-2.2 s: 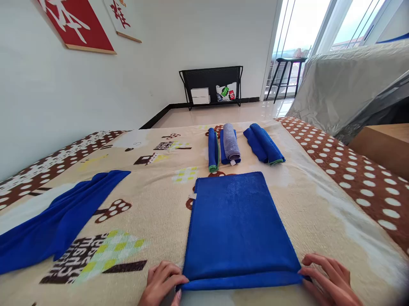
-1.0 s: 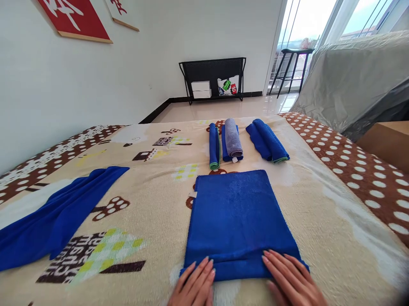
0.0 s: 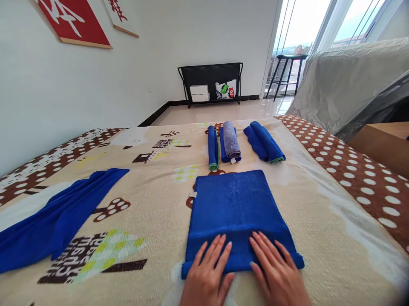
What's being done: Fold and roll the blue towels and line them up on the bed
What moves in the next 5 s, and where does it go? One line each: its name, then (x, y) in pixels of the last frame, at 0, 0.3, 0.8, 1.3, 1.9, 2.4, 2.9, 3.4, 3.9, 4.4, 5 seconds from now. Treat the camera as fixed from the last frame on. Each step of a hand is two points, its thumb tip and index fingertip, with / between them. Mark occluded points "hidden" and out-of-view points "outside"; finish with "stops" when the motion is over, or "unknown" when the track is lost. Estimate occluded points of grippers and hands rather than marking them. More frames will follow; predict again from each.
small blue towel: (236, 221) (236, 222) (236, 219) (237, 236) (238, 234) (239, 234) (239, 233) (238, 243) stops
left hand: (233, 271)/(234, 244) (189, 273)/(198, 253) (190, 268)/(203, 263) (197, 287)/(214, 270) (205, 289)/(217, 270) (194, 285)/(202, 264) (189, 292)/(203, 277) (191, 289)/(206, 278) (190, 291)/(201, 270) (193, 288)/(201, 269) (193, 279)/(199, 265)
right hand: (253, 266)/(249, 241) (299, 269)/(289, 246) (294, 260)/(285, 254) (291, 271)/(279, 262) (286, 285)/(272, 266) (297, 280)/(288, 256) (302, 285)/(288, 269) (298, 284)/(284, 276) (292, 284)/(279, 263) (289, 282)/(281, 256) (278, 277)/(276, 250)

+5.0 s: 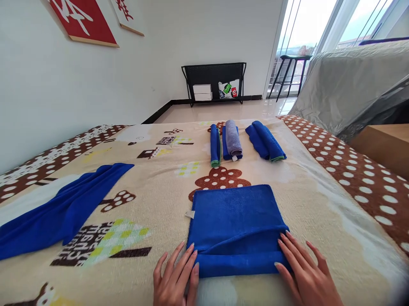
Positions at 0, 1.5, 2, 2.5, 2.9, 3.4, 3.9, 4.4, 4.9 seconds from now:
small blue towel: (237, 231) (237, 230) (238, 230) (237, 227) (236, 218) stops
left hand: (194, 266)/(199, 253) (211, 260)/(218, 240) (187, 258)/(192, 238) (193, 262)/(207, 252) (217, 249)/(229, 234) (228, 249)/(234, 229) (225, 248)/(232, 228) (224, 244)/(228, 223) (199, 246)/(205, 228)
right hand: (274, 266)/(273, 241) (263, 258)/(259, 238) (290, 258)/(283, 236) (289, 256)/(276, 248) (256, 254)/(240, 233) (243, 245)/(236, 228) (245, 245)/(237, 228) (252, 236)/(245, 221) (281, 237)/(275, 219)

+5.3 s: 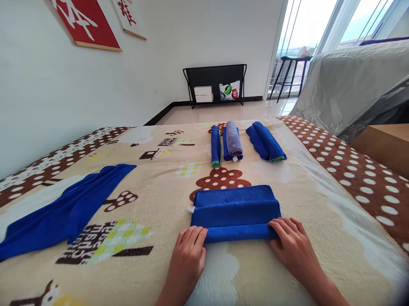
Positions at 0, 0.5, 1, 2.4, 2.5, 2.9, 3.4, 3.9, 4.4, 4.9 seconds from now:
small blue towel: (236, 215) (235, 226) (235, 227) (233, 228) (232, 228) (234, 227) (235, 227) (234, 225) (233, 225) (232, 232)
left hand: (195, 246)/(208, 235) (225, 257)/(232, 237) (229, 256)/(233, 235) (207, 232)/(204, 216) (219, 233)/(219, 215) (203, 226)/(199, 210) (200, 227)/(200, 211) (208, 261)/(222, 245) (193, 261)/(210, 244) (197, 248)/(210, 237)
right hand: (279, 236)/(268, 229) (245, 252)/(238, 232) (240, 253)/(237, 231) (256, 224)/(255, 209) (240, 233)/(238, 216) (259, 218)/(259, 204) (270, 207)/(268, 199) (269, 195)/(268, 197) (278, 246)/(261, 233) (264, 241)/(252, 234)

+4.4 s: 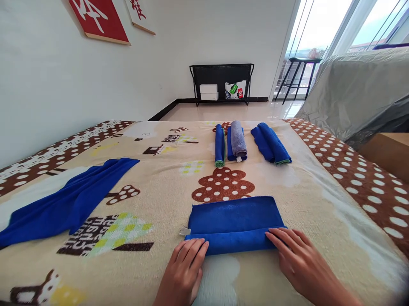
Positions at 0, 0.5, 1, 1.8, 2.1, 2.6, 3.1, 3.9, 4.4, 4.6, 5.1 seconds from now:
small blue towel: (236, 226) (236, 234) (235, 230) (231, 217) (229, 212) (256, 217) (247, 229) (204, 105) (206, 139) (208, 142) (208, 142)
large blue towel: (71, 201) (71, 201) (71, 201) (71, 201) (71, 201) (71, 201) (71, 201) (71, 201) (72, 204) (73, 205) (177, 238)
left hand: (195, 260)/(212, 244) (199, 248)/(212, 237) (198, 256)/(208, 234) (200, 228)/(204, 209) (203, 223)/(204, 207) (220, 253)/(220, 233) (241, 283)/(237, 262) unknown
right hand: (282, 251)/(265, 236) (268, 244)/(255, 237) (282, 252)/(265, 229) (269, 222)/(258, 204) (262, 217)/(255, 203) (284, 225)/(277, 197) (237, 285)/(271, 238) (200, 108)/(200, 98) (202, 162)/(203, 156) (202, 176)/(203, 171) (228, 224)/(230, 225)

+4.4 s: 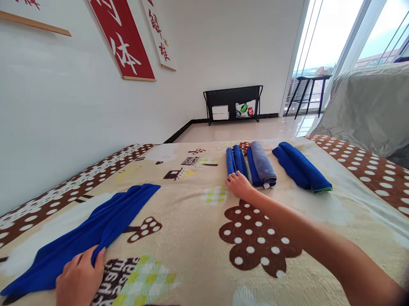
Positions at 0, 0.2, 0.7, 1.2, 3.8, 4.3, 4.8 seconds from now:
large blue towel: (97, 239) (99, 243) (221, 291) (240, 298) hidden hidden (283, 295)
right hand: (228, 188)/(228, 181) (233, 209)/(233, 202) (299, 305)/outside outside unknown

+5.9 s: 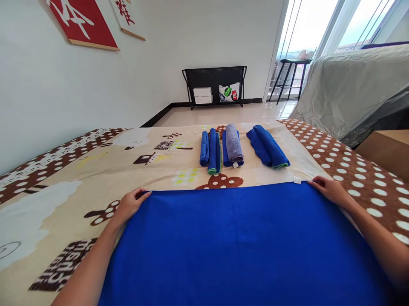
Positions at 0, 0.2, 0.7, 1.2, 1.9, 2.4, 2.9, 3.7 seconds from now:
left hand: (153, 191)/(149, 193) (151, 192)/(148, 193) (211, 203)/(214, 189) (159, 207)/(159, 193) (208, 206)/(207, 189) (164, 221)/(164, 202) (170, 262)/(173, 235) (147, 282)/(148, 251)
right hand: (309, 182)/(313, 184) (309, 183)/(315, 185) (259, 195)/(256, 186) (300, 197)/(292, 184) (266, 202)/(259, 188) (307, 211)/(299, 193) (302, 260)/(303, 231) (322, 269)/(320, 239)

